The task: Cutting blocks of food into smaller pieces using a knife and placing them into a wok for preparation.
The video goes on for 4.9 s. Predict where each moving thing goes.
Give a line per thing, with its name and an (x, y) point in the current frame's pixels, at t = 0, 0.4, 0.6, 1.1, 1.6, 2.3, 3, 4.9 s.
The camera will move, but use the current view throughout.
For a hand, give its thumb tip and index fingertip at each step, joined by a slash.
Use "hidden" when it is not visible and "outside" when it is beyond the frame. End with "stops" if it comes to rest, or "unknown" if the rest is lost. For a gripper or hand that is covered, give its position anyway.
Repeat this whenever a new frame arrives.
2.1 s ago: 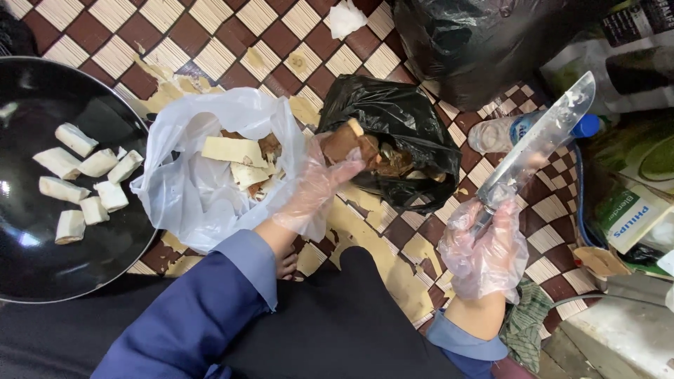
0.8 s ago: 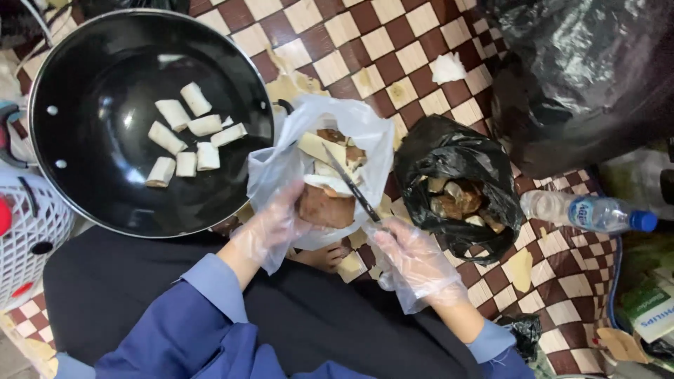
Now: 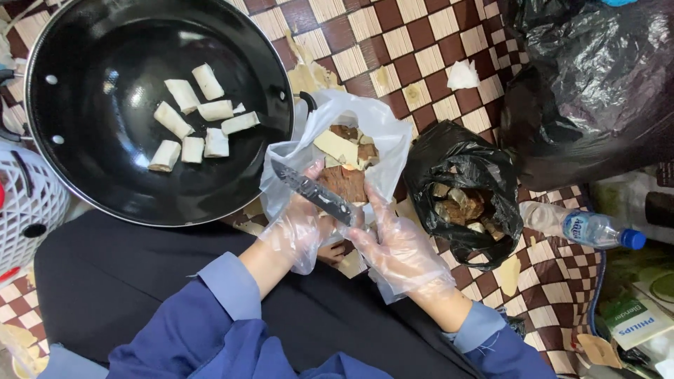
large steel kitchen knife: (319, 197) (323, 194) (325, 189) (324, 192) (321, 182) (327, 166) (352, 156) (386, 150)
thick cassava chunk: (341, 185) (338, 188) (340, 191) (336, 193) (333, 191) (332, 194) (325, 192) (324, 201)
left hand: (321, 154)/(327, 177) (347, 196)/(328, 171) (352, 220)/(331, 173) (306, 176)/(330, 172) (320, 187)/(327, 174) (334, 197)/(327, 179) (320, 174)/(317, 169) (304, 173)/(320, 175)
right hand: (362, 237)/(371, 184) (360, 234)/(370, 193) (363, 224)/(368, 192) (362, 228)/(367, 189) (356, 219)/(361, 195) (353, 210)/(361, 181) (357, 197)/(359, 195) (391, 182)/(393, 180)

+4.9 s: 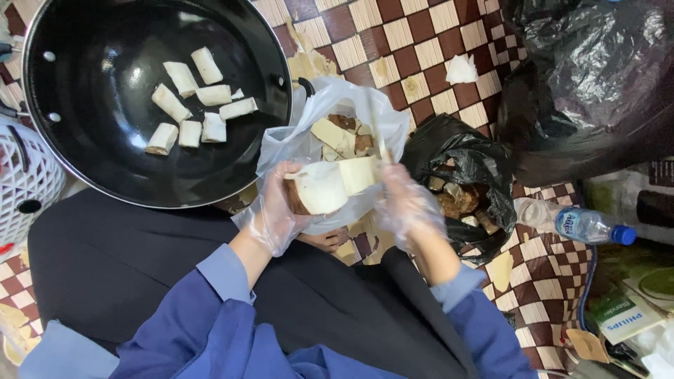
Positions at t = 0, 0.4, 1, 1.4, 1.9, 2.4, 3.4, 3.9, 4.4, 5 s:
large steel kitchen knife: (379, 139) (338, 150) (386, 123) (384, 130) (369, 130) (327, 159) (325, 153) (346, 146) (332, 158) (311, 164)
thick cassava chunk: (317, 188) (323, 175) (302, 178) (295, 178) (284, 171) (302, 175) (313, 185) (315, 189) (304, 173) (308, 182)
left hand: (297, 160)/(313, 163) (294, 144)/(324, 154) (301, 163)/(300, 159) (284, 163)/(291, 157) (264, 159)/(277, 160) (286, 168)/(290, 158) (324, 196)/(300, 154) (326, 183)/(299, 159) (290, 164)/(294, 158) (302, 174)/(306, 157)
right hand: (383, 171)/(386, 170) (372, 197)/(366, 186) (384, 159)/(390, 162) (376, 163)/(383, 168) (367, 169)/(377, 163) (343, 201)/(341, 169) (339, 200)/(338, 166) (353, 186)/(351, 169) (343, 194)/(340, 177) (335, 205)/(337, 169)

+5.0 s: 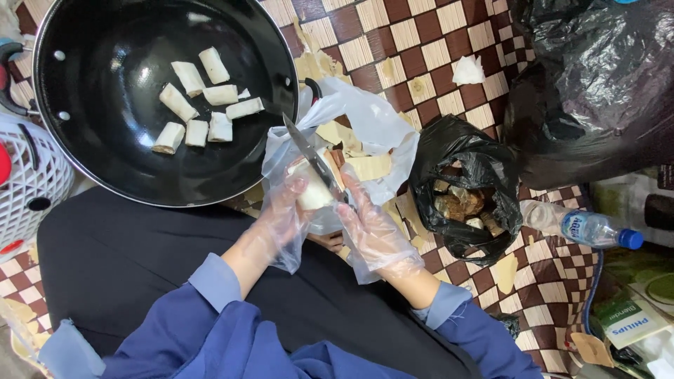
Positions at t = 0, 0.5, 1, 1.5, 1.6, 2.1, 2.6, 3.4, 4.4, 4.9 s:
large steel kitchen knife: (318, 164) (317, 166) (355, 145) (365, 143) (361, 142) (360, 139) (371, 143) hidden (153, 137) (159, 146)
thick cassava chunk: (314, 182) (311, 184) (317, 182) (321, 178) (324, 179) (309, 177) (305, 181) (279, 184) (159, 127) (162, 118)
short strip of cassava peel: hidden hidden (348, 165) (351, 163) (349, 159) (346, 165) (354, 165) (340, 148) stops
left hand: (309, 174)/(313, 157) (306, 187)/(310, 151) (317, 186)/(306, 153) (304, 174)/(314, 160) (298, 164)/(315, 158) (313, 170)/(298, 154) (297, 167)/(312, 149) (203, 148)/(285, 140) (136, 116)/(137, 105) (163, 126)/(146, 107)
right hand: (341, 206)/(343, 169) (341, 209)/(341, 174) (366, 196)/(360, 184) (373, 208)/(372, 179) (377, 195)/(374, 177) (375, 172)/(373, 173) (370, 176)/(377, 171) (433, 194)/(412, 169) (185, 191)/(205, 206) (191, 201)/(213, 223)

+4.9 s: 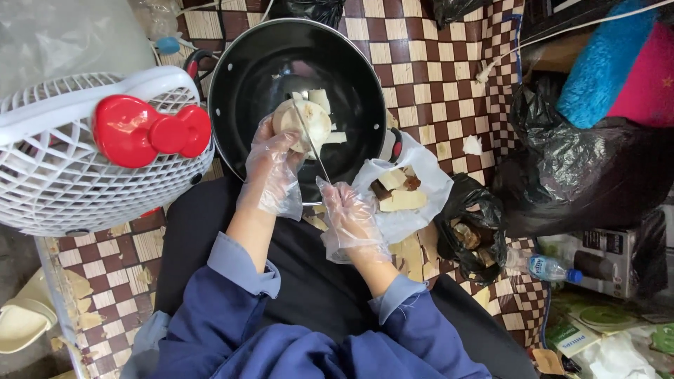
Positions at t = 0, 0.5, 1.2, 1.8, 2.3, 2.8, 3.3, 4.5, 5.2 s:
large steel kitchen knife: (311, 142) (315, 142) (316, 139) (316, 142) (317, 139) (320, 141) (316, 139) (342, 153) (336, 144)
thick cassava chunk: (301, 124) (302, 124) (304, 130) (304, 133) (307, 132) (306, 133) (307, 130) (302, 140) (309, 136)
left hand: (304, 130)/(287, 114) (306, 126)/(287, 111) (301, 143)/(291, 120) (306, 134)/(290, 122) (312, 139)/(296, 119) (306, 133)/(290, 118) (308, 133)/(294, 119) (313, 140)/(305, 149) (310, 137)/(299, 127)
right hand: (323, 187)/(328, 208) (326, 184)/(328, 202) (331, 183)/(332, 200) (325, 184)/(324, 194) (321, 180)/(332, 187) (336, 179)/(333, 195) (320, 180)/(326, 186) (339, 178)/(344, 198) (339, 181)/(338, 189)

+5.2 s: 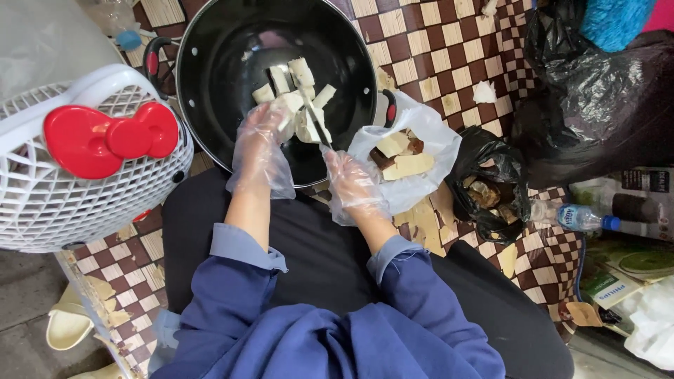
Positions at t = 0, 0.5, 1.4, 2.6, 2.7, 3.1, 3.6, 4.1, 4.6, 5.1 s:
large steel kitchen knife: (314, 116) (300, 118) (298, 119) (297, 114) (295, 118) (325, 113) (302, 113) (294, 121) (295, 129) (296, 124)
thick cassava chunk: (284, 112) (279, 110) (277, 112) (278, 111) (275, 112) (261, 111) (275, 108) (271, 108) (276, 113) (277, 107)
left hand: (285, 113)/(273, 104) (279, 106)/(274, 110) (286, 112)/(269, 100) (285, 114)/(271, 104) (271, 112)/(265, 108) (258, 106)/(250, 108) (262, 101)/(269, 104) (266, 105)/(262, 98) (276, 105)/(271, 108) (286, 107)/(270, 94)
right hand: (321, 155)/(326, 164) (321, 162)/(324, 172) (319, 159)/(326, 167) (314, 155)/(324, 169) (311, 155)/(321, 169) (330, 144)/(338, 163) (320, 153)/(319, 165) (310, 162)/(317, 176) (311, 175)/(322, 181) (312, 168)/(316, 180)

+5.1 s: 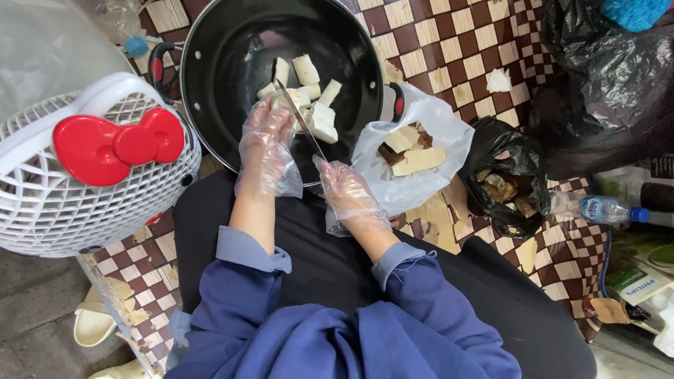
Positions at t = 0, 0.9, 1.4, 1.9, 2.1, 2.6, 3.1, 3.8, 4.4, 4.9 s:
large steel kitchen knife: (302, 124) (302, 123) (299, 121) (298, 125) (294, 127) (299, 122) (321, 108) (352, 100) (358, 94) (374, 86)
thick cassava chunk: (284, 107) (286, 105) (276, 98) (283, 107) (281, 109) (282, 110) (259, 108) (254, 85) stops
split half of peeled cassava: (322, 123) (322, 123) (322, 123) (322, 123) (322, 123) (322, 123) (322, 123) (321, 123) (327, 132) (287, 94)
left hand: (292, 108)/(276, 95) (289, 113)/(276, 103) (292, 106)/(264, 84) (283, 113)/(274, 102) (281, 110)/(269, 110) (288, 106)/(278, 106) (259, 101)/(256, 108) (329, 135)/(295, 126) (343, 138)/(322, 124) (297, 100)/(274, 83)
right hand: (319, 168)/(324, 180) (322, 167)/(327, 182) (317, 166)/(325, 182) (308, 167)/(316, 180) (313, 164)/(318, 182) (320, 155)/(323, 188) (336, 149)/(323, 144) (352, 132)/(347, 162) (357, 131)/(350, 169) (368, 126)/(357, 154)

